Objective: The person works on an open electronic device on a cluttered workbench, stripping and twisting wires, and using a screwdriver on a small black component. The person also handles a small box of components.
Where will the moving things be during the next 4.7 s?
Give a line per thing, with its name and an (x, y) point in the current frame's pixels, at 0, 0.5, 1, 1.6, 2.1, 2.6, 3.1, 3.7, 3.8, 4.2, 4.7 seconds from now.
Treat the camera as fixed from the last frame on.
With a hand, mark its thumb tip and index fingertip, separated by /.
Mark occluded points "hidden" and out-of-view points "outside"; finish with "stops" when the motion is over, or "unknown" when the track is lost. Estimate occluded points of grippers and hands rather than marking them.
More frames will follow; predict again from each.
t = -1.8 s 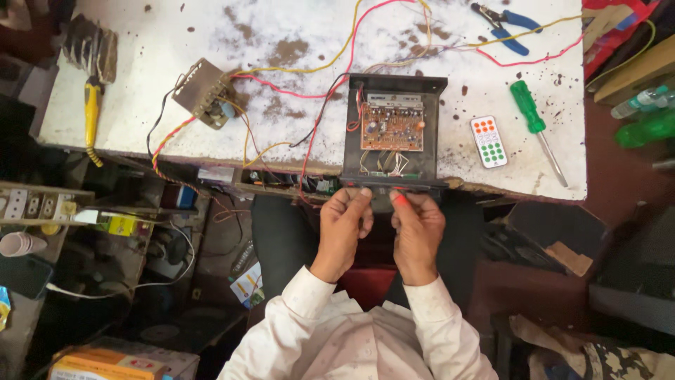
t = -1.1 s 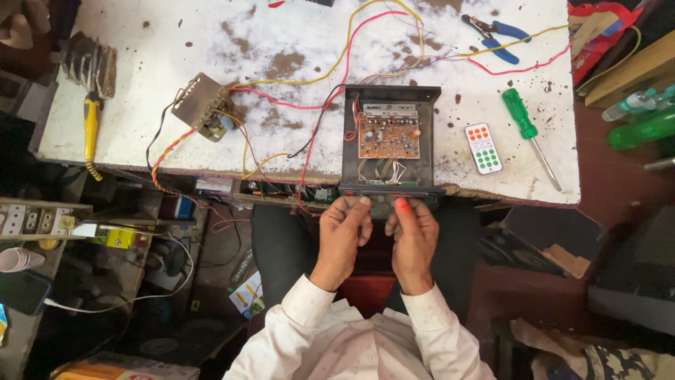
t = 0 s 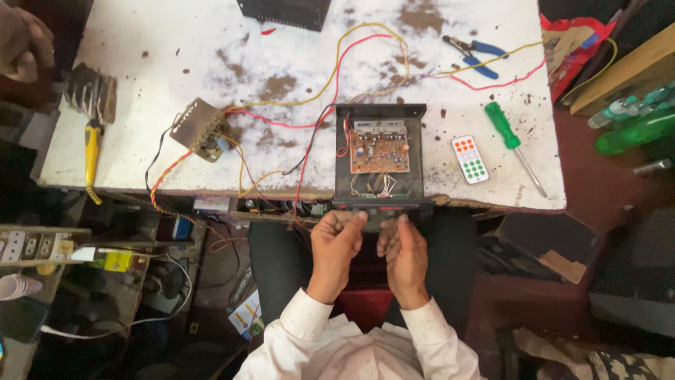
open black amplifier chassis with circuit board: (380, 157) (378, 159) (381, 159) (387, 169) (388, 172) (388, 174) (388, 175) (387, 171) (386, 170) (384, 169) (387, 175)
left hand: (360, 214)/(357, 222) (352, 212)/(363, 222) (358, 216)/(357, 226) (365, 228)/(366, 238) (365, 234)/(368, 243) (366, 235)/(369, 241) (366, 234)/(369, 243) (364, 230)/(367, 239) (363, 229)/(366, 238) (361, 229)/(362, 240) (364, 237)/(363, 246)
right hand: (405, 219)/(386, 225) (404, 222)/(383, 230) (445, 228)/(424, 235) (418, 154)/(407, 141) (422, 156)/(411, 145) (408, 150)/(397, 135) (408, 146)/(397, 135) (410, 142)/(397, 132) (409, 140)/(396, 132) (401, 142)/(389, 134) (410, 146)/(392, 139)

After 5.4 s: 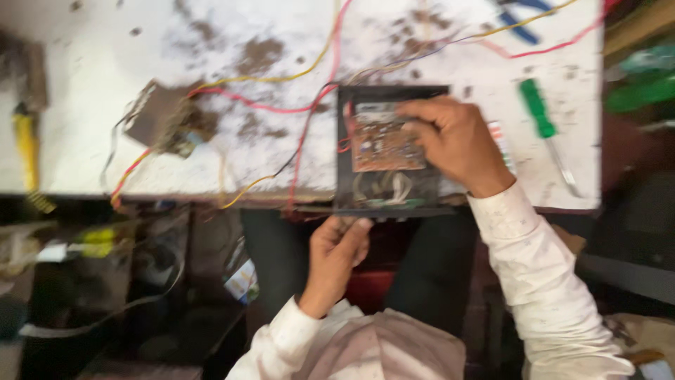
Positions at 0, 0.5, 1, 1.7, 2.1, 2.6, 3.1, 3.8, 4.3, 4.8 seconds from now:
open black amplifier chassis with circuit board: (390, 151) (388, 153) (395, 148) (413, 156) (419, 152) stops
green-handled screwdriver: (546, 131) (547, 133) (619, 153) (450, 197) (390, 187) (365, 195) (351, 196) (349, 196) stops
left hand: (363, 223)/(362, 233) (362, 222)/(361, 220) (370, 213)/(372, 202) (388, 231)/(379, 206) (394, 233)/(383, 204) stops
right hand: (415, 122)/(404, 109) (547, 158)/(563, 149) (573, 148)/(574, 156) (409, 203)/(415, 196) (393, 195)/(385, 190) (390, 205)/(364, 190) (369, 210)/(360, 194) (376, 210)/(357, 196) (371, 210)/(356, 198) (368, 208)/(357, 195)

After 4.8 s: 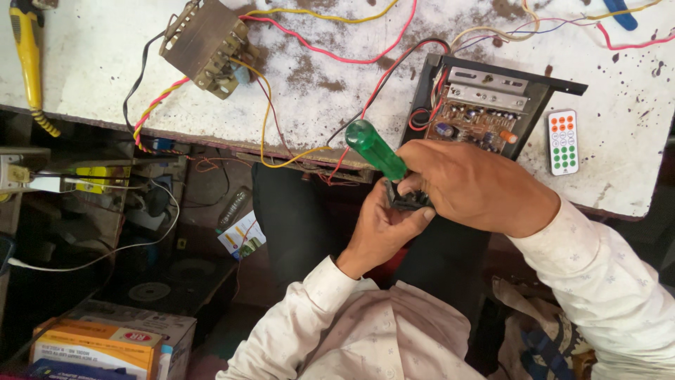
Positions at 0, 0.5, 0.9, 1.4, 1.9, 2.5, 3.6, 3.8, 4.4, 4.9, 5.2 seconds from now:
open black amplifier chassis with circuit board: (470, 131) (469, 130) (468, 130) (467, 128) (467, 129) (466, 127) (466, 127) (465, 126) (464, 123) (464, 125) (452, 132)
left hand: (429, 215)/(418, 183) (428, 213)/(417, 183) (429, 214)/(417, 185) (427, 212)/(416, 185) (427, 212)/(417, 182) (427, 211)/(417, 182) (429, 209)/(420, 182) (427, 209)/(419, 181) (427, 206)/(418, 178) (423, 206)/(413, 178) (413, 203)/(406, 179)
right hand: (413, 181)/(404, 167) (413, 182)/(404, 170) (412, 184)/(403, 171) (409, 185)/(403, 170) (411, 184)/(405, 170) (410, 186)/(410, 170) (416, 187)/(415, 176) (413, 187)/(414, 176) (413, 183)/(407, 172) (410, 186)/(405, 173) (406, 192)/(396, 170)

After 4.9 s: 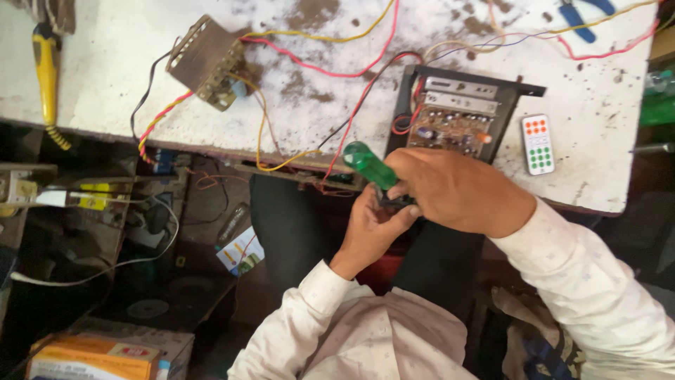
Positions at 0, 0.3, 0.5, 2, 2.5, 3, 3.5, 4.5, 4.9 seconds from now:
open black amplifier chassis with circuit board: (450, 134) (440, 141) (435, 141) (428, 137) (422, 131) (417, 131) (416, 136) (417, 148) (417, 148)
green-handled screwdriver: (384, 177) (383, 179) (380, 178) outside (647, 172) (586, 144) (582, 134) (579, 142) (578, 141)
left hand: (415, 212)/(404, 185) (405, 209)/(398, 187) (402, 210)/(395, 184) (396, 197)/(394, 185) (390, 187)/(396, 181) (381, 195)/(381, 192) (374, 198)/(386, 205) (382, 212)/(387, 215) (384, 213)/(388, 210)
right hand: (399, 192)/(395, 179) (396, 197)/(386, 176) (397, 198)/(386, 171) (673, 138)/(664, 139) (613, 178)/(600, 185) (567, 164)/(569, 164) (564, 154)/(569, 156) (560, 166)/(566, 171) (560, 164)/(565, 172)

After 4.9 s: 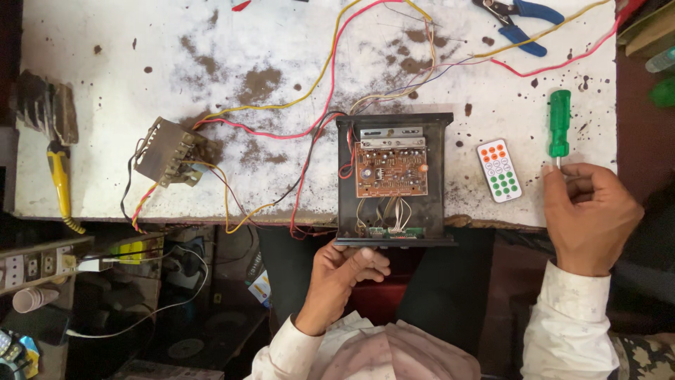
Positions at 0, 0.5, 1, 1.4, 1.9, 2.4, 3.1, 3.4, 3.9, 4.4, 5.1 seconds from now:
left hand: (367, 248)/(374, 243) (364, 234)/(378, 227) (369, 236)/(376, 229) (367, 232)/(375, 233) (365, 225)/(382, 225) (368, 226)/(380, 229) (373, 230)/(381, 233) (374, 231)/(381, 232) (373, 234)/(380, 230) (373, 233)/(378, 229) (375, 229)/(381, 220)
right hand: (553, 172)/(561, 179) (553, 171)/(563, 175) (552, 170)/(564, 172) (553, 168)/(564, 170) (551, 164)/(560, 169) (456, 198)/(452, 182) (407, 193)/(394, 171) (415, 188)/(404, 168) (444, 179)/(441, 163) (434, 175)/(436, 162) (440, 181)/(440, 171)

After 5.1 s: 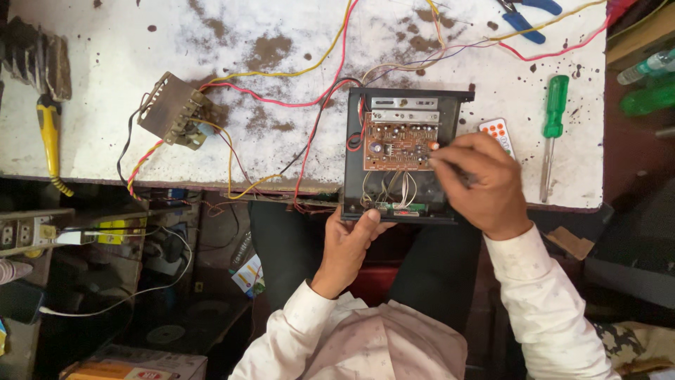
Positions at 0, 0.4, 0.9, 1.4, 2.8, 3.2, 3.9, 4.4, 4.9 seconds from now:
yellow and pink wire pair: (351, 6) (351, 6) (351, 6) (351, 6) (351, 6) (351, 6) (351, 6) outside outside
left hand: (374, 209)/(379, 202) (373, 208)/(379, 204) (375, 206)/(381, 207) (375, 205)/(381, 207) (376, 203)/(383, 205) (374, 203)/(384, 192) (371, 196)/(387, 196) (352, 211)/(347, 222) (382, 0)/outside
right hand: (440, 161)/(442, 152) (437, 171)/(440, 159) (434, 163)/(438, 154) (444, 133)/(448, 121) (396, 127)/(383, 117) (397, 127)/(383, 118) (462, 89)/(462, 83) (444, 21)/(452, 20) (426, 24)/(431, 24)

